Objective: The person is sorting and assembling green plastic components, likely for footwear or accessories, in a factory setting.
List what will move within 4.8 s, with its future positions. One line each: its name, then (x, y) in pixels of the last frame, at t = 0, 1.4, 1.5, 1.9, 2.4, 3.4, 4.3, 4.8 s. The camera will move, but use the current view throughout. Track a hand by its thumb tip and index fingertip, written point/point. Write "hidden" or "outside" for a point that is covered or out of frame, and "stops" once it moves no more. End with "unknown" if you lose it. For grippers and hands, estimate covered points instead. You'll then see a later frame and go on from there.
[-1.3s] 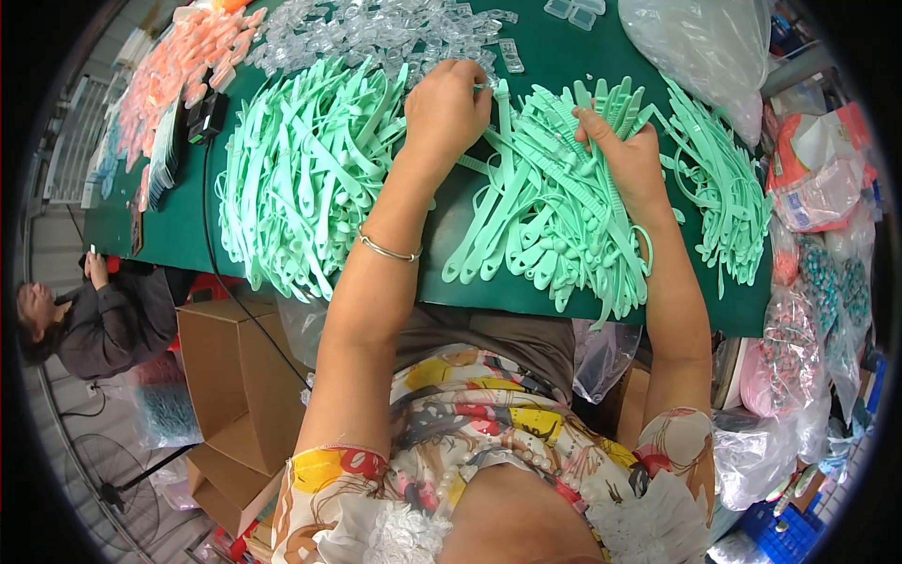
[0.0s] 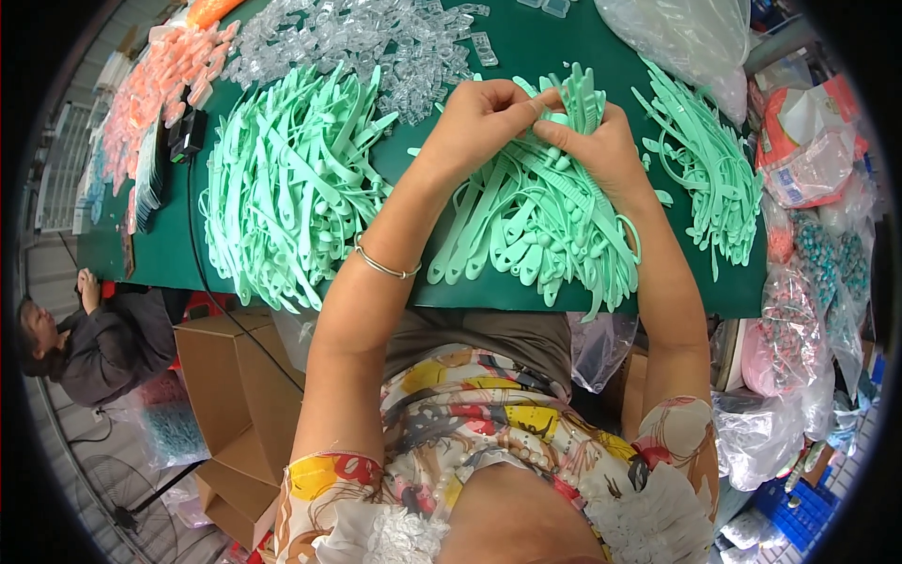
clear plastic buckle: hidden hidden hidden hidden hidden (458, 89) (515, 87) (527, 106)
left hand: (540, 104)/(531, 122) (478, 75)/(478, 69) (486, 71)/(496, 71) (474, 73)/(476, 71) (452, 100)/(447, 78) (454, 91)/(445, 84) (504, 85)/(511, 86) (514, 99)/(524, 108)
right hand: (542, 120)/(544, 108) (562, 100)/(568, 120) (558, 104)/(560, 119) (553, 112)/(555, 112) (546, 113)/(553, 111) (553, 109)/(553, 105) (550, 112)/(548, 110) (542, 114)/(539, 111)

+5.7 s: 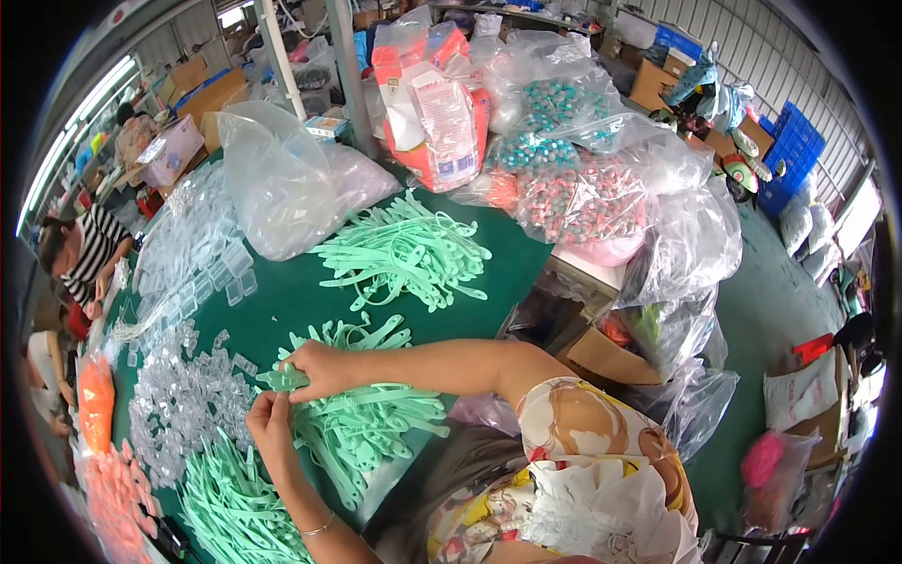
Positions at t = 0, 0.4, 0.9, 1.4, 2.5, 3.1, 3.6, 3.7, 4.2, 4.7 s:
bundle of mint green plastic straps: (321, 378) (317, 386) (322, 354) (320, 352) (320, 362) (321, 365) (319, 368) (320, 371) (326, 360) (323, 349)
clear plastic buckle: hidden hidden hidden hidden (267, 382) (274, 380) (296, 376) (293, 380) hidden hidden
left hand: (279, 391)/(285, 403) (261, 401)/(271, 412) (261, 388)/(258, 389) (262, 399)/(260, 393) (270, 387)/(262, 382) (265, 384)/(271, 379) (289, 380)/(298, 391) (287, 383)/(299, 395) (273, 385)/(283, 394) (285, 387)/(286, 395)
right hand: (299, 400)/(292, 384) (293, 401)/(290, 385) (286, 349)/(290, 354) (289, 357)/(292, 356) (294, 373)/(297, 368) (294, 381)/(299, 371) (298, 392)/(295, 377) (299, 393)/(294, 378) (301, 365)/(293, 364) (296, 352)/(287, 348)

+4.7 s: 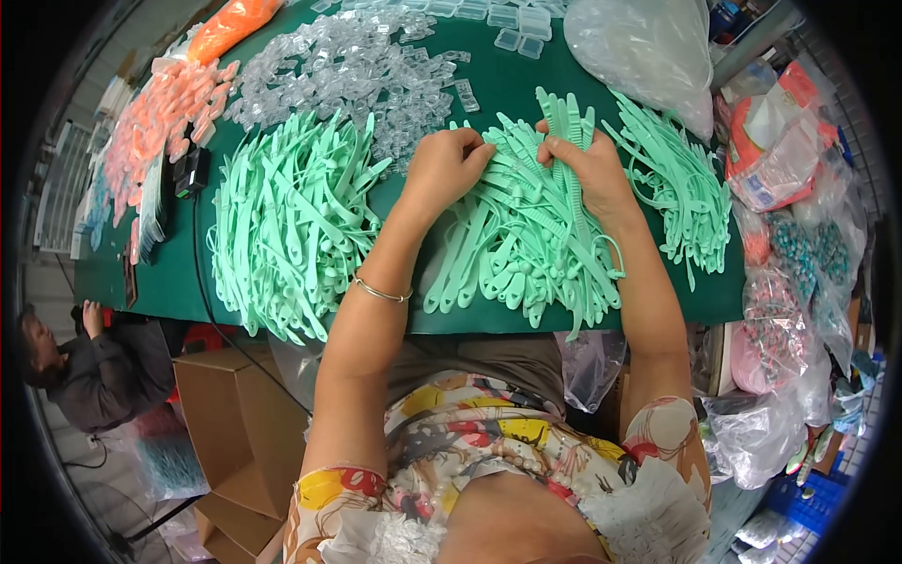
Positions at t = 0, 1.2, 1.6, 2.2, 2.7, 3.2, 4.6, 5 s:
bundle of mint green plastic straps: (572, 166) (558, 165) (557, 168) (557, 169) (551, 170) (553, 172) (537, 173) (556, 167)
clear plastic buckle: hidden hidden hidden (429, 144) (487, 140) (505, 151) (494, 153) hidden
left hand: (491, 149)/(478, 154) (507, 134)/(506, 131) (432, 154)/(430, 136) (422, 153)/(424, 139) (481, 136)/(486, 141) (487, 142)/(491, 153) (484, 141)/(480, 158) (445, 138)/(440, 125)
right hand: (549, 140)/(538, 126) (532, 149)/(532, 136) (531, 148)/(529, 132) (532, 149)/(528, 136) (523, 155)/(521, 142) (522, 159)/(522, 146) (514, 158)/(510, 144) (536, 139)/(528, 143)

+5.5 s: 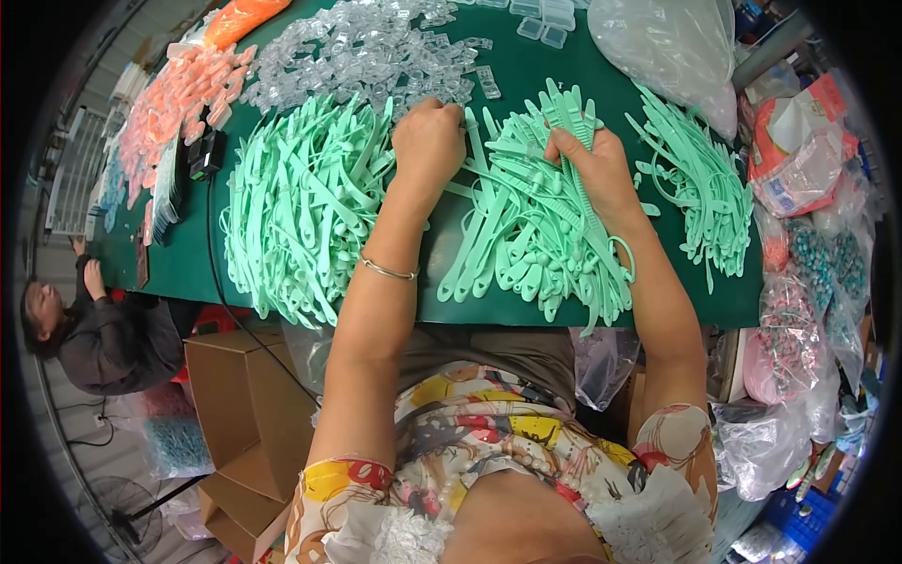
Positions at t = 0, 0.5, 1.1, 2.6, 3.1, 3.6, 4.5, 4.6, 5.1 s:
clear plastic buckle: hidden (457, 127) (509, 124) (527, 135) hidden hidden hidden hidden hidden
clear plastic buckle: hidden hidden hidden hidden hidden (461, 125) (508, 129) (508, 130) (518, 135)
left hand: (456, 131)/(456, 120) (452, 142)/(449, 130) (510, 136)/(511, 114) (522, 128)/(520, 147) (498, 120)/(490, 128) (458, 135)/(456, 123) (513, 139)/(515, 116) (513, 140)/(515, 118) (514, 144)/(519, 124)
right hand: (556, 130)/(553, 145) (553, 134)/(549, 138) (548, 145)/(545, 141) (541, 152)/(546, 143) (559, 126)/(550, 121) (558, 126)/(557, 140) (547, 145)/(546, 142) stops

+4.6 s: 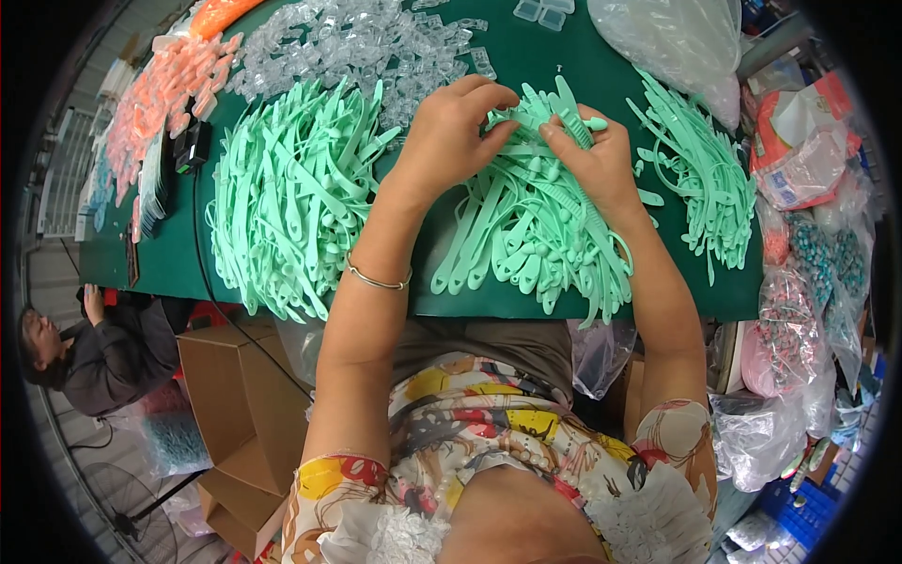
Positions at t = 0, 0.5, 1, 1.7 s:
left hand: (509, 125)/(512, 101) (511, 128)/(516, 108) (514, 110)/(512, 125) (511, 110)/(506, 118)

